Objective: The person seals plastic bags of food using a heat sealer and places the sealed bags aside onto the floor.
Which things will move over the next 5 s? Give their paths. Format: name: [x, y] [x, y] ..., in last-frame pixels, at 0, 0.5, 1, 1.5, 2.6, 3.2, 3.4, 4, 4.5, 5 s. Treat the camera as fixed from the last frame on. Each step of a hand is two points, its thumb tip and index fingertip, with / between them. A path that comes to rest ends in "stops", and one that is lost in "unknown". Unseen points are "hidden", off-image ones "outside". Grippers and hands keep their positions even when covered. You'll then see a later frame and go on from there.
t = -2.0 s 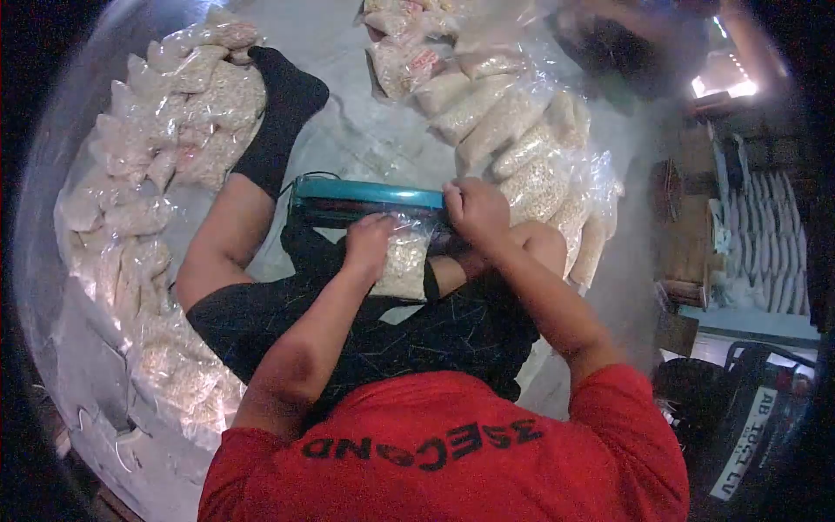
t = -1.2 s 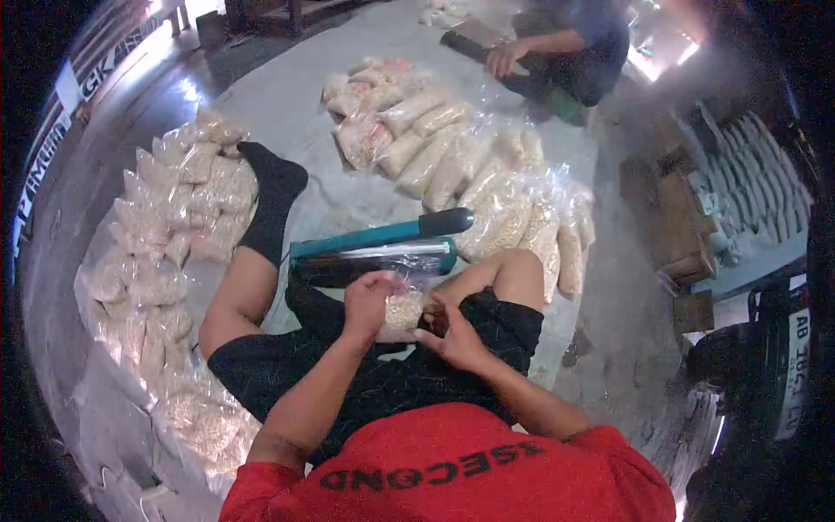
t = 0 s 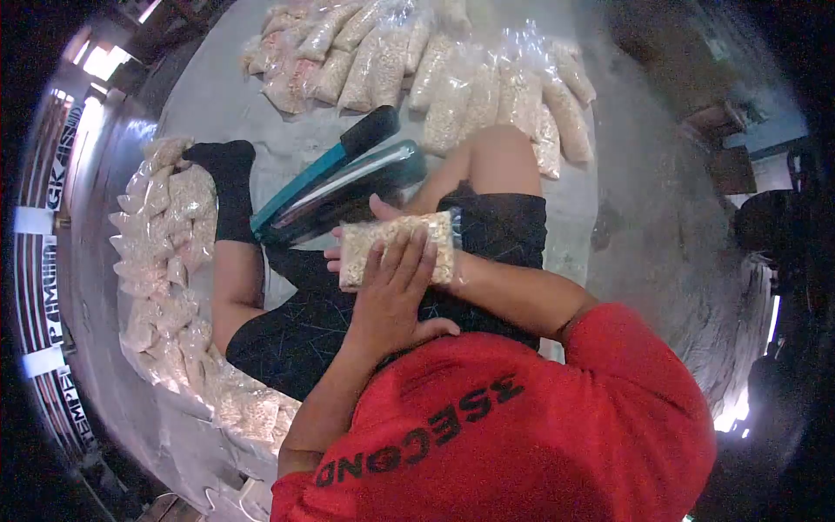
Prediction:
small clear bag of soybeans: [397, 252] [396, 248] [396, 251] [368, 259] [195, 344] stops
soybean bag with red print: hidden hidden hidden hidden hidden [288, 64] [276, 49] [317, 169] [348, 259] [349, 257]
left hand: [456, 332]/[411, 247] [450, 305]/[420, 226] [435, 276]/[411, 227] [338, 247]/[344, 238] [191, 345]/[185, 355] [206, 206]/[193, 212] [206, 205]/[198, 211] [327, 239]/[281, 190] [320, 254]/[322, 254] [314, 244]/[312, 239]
right hand: [377, 195]/[336, 232] [378, 197]/[347, 244] [372, 207]/[356, 239] [358, 238]/[364, 229] [321, 208]/[312, 185] [274, 60]/[277, 51] [265, 44]/[265, 42] [283, 108]/[276, 105] [360, 260]/[351, 208] [363, 222]/[365, 218]

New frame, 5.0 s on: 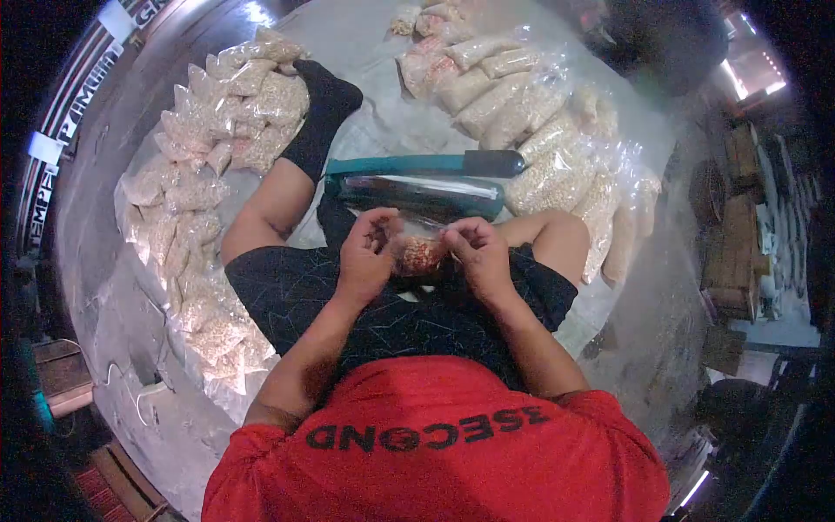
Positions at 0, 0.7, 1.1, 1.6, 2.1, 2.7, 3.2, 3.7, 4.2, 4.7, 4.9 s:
soybean bag with red print: [419, 254] [417, 250] [412, 254] [411, 249] [416, 249] [418, 239] stops
left hand: [398, 225]/[399, 220] [396, 228]/[396, 224] [393, 228]/[393, 223] [387, 216]/[387, 210] [398, 218]/[405, 218] [401, 200]/[412, 202] [397, 192]/[413, 196] [402, 190]/[415, 189] stops
right hand: [447, 233]/[448, 231] [454, 232]/[452, 231] [457, 232]/[451, 223] [447, 233]/[442, 227] [456, 221]/[447, 221] [461, 203]/[451, 207] [453, 200]/[447, 202] [453, 193]/[447, 198] [453, 198]/[451, 200] [451, 198]/[452, 201] [465, 205]/[470, 209]

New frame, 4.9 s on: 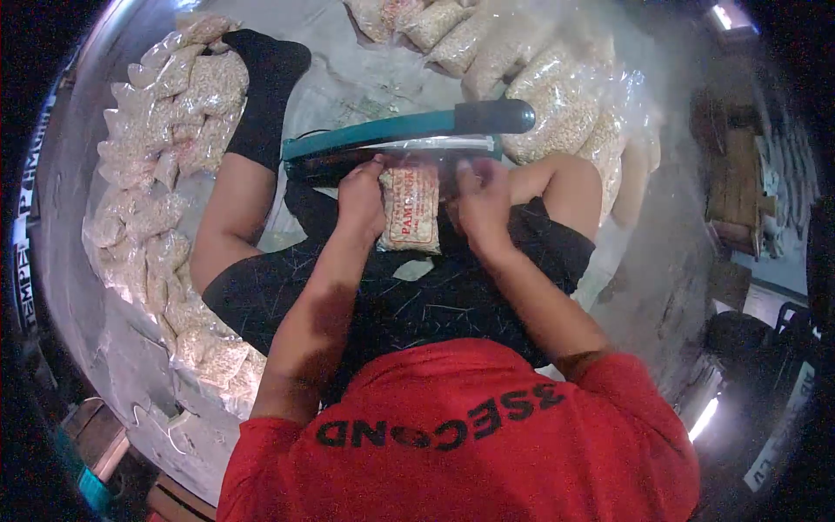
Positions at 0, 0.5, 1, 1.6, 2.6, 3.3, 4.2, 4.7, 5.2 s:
teal heat sealer: [394, 144] [377, 147] [376, 149] [363, 143] [375, 152] [395, 146] stops
soybean bag with red print: [411, 207] [410, 208] [412, 207] [406, 191] [412, 201] [433, 241] [457, 267] [437, 261] [323, 274]
left hand: [382, 156]/[396, 155] [383, 160]/[394, 155] [383, 166]/[392, 163] [384, 160]/[387, 157] [388, 167]/[397, 169] [419, 206]/[428, 209] [459, 407]/[402, 267] [477, 345]/[463, 267] [299, 287]/[280, 260]
right hand: [459, 166]/[465, 168] [444, 103]/[459, 89] [441, 114]/[458, 108] [435, 113]/[452, 97] [449, 122]/[474, 113] [447, 263]/[457, 230] [469, 206]/[405, 222] [446, 245]/[394, 249] [395, 262]/[361, 281]

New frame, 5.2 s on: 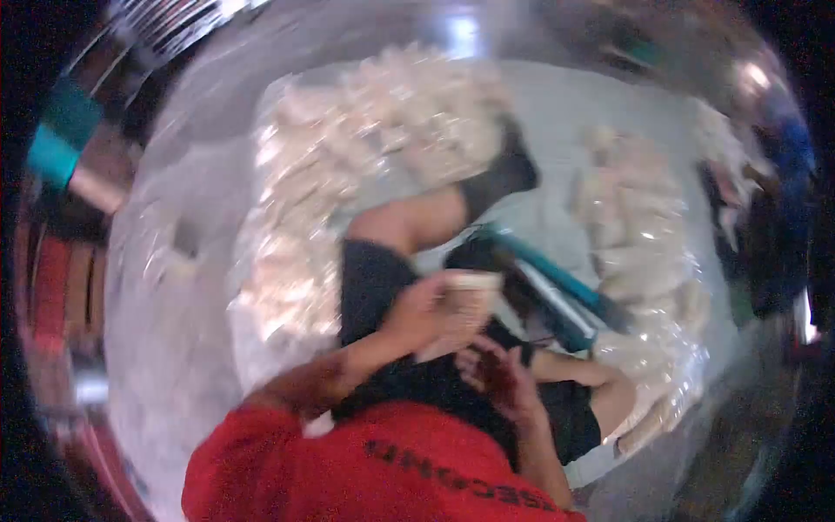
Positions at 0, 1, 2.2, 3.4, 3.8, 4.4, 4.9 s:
soybean bag with red print: [459, 313] [432, 133] stops
soybean bag with red print: [606, 175] [606, 175] [648, 163] [513, 353] [519, 353] [509, 346] [508, 347]
left hand: [455, 304]/[455, 280] [422, 164]/[425, 164] [477, 159]/[466, 155] [536, 333]/[533, 334] [532, 325]/[527, 320] [523, 319]/[520, 314] [521, 313]/[518, 309]
right hand: [516, 345]/[473, 339] [537, 355]/[547, 323] [678, 157]/[681, 154] [542, 359]/[543, 355] [562, 354]/[563, 349] [546, 348]/[540, 343] [559, 343]/[552, 339]

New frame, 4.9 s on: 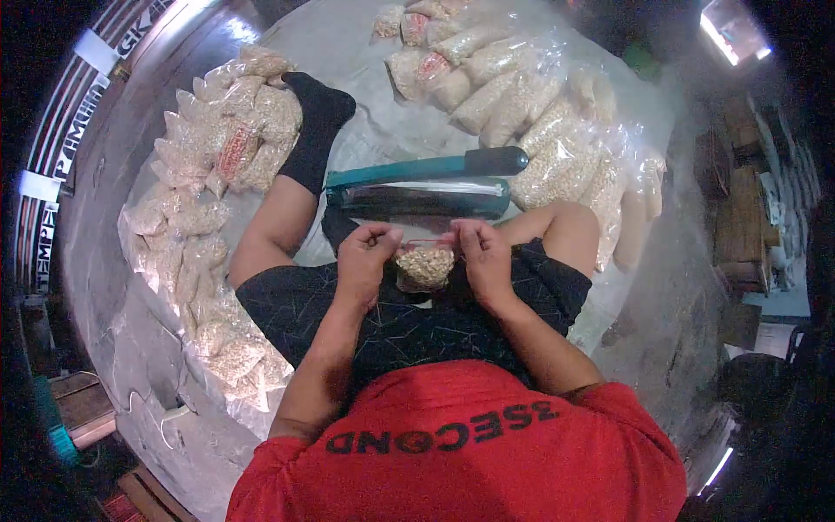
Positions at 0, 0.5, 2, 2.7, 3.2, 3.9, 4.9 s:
teal heat sealer: [419, 187] [419, 187] [419, 187] [419, 187] [393, 179] [390, 189] [398, 191]
soybean bag with red print: [424, 265] [429, 257] [429, 242] [429, 241] [426, 240] [403, 214] [423, 236]
left hand: [398, 233]/[395, 231] [404, 212]/[409, 215] [405, 197]/[418, 198] [409, 194]/[421, 196] [407, 198]/[417, 198] [404, 202]/[412, 202] [408, 200]/[419, 199]
right hand: [460, 228]/[453, 229] [464, 210]/[456, 219] [458, 198]/[454, 204] [461, 202]/[460, 208] [466, 149]/[475, 145] [460, 163]/[470, 162] [459, 170]/[471, 170]

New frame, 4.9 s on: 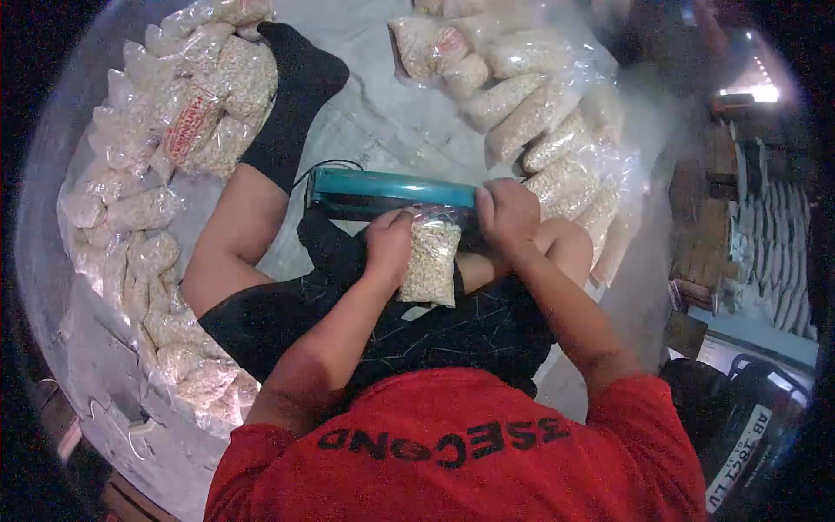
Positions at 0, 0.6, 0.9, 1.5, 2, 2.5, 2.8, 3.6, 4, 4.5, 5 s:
teal heat sealer: [397, 196] [420, 195] stops
soybean bag with red print: [429, 261] [430, 260] [462, 296] [398, 311] [470, 322] [371, 305] [176, 144] [201, 85] stops
soybean bag with red print: [447, 46] [447, 46] [447, 46] [447, 46] [447, 46] [447, 46] [447, 46] [453, 46] [558, 86] [450, 315] [444, 311]
left hand: [412, 213]/[423, 212] [413, 209]/[423, 213] [449, 268]/[453, 268] [419, 326]/[401, 297] [492, 411]/[508, 335] [354, 293]/[344, 271] [149, 164]/[142, 148] [254, 125]/[243, 122] [337, 172]/[303, 135] [449, 322]/[446, 314] [441, 312]/[441, 303]
right hand: [480, 191]/[491, 190] [512, 247]/[550, 226] [452, 320]/[467, 280] [447, 318]/[422, 311] [483, 258]/[427, 271] [465, 310]/[403, 332] [503, 338]/[471, 278] [450, 34]/[446, 26] [643, 56]/[622, 74] [489, 312]/[485, 291] [480, 312]/[473, 300]

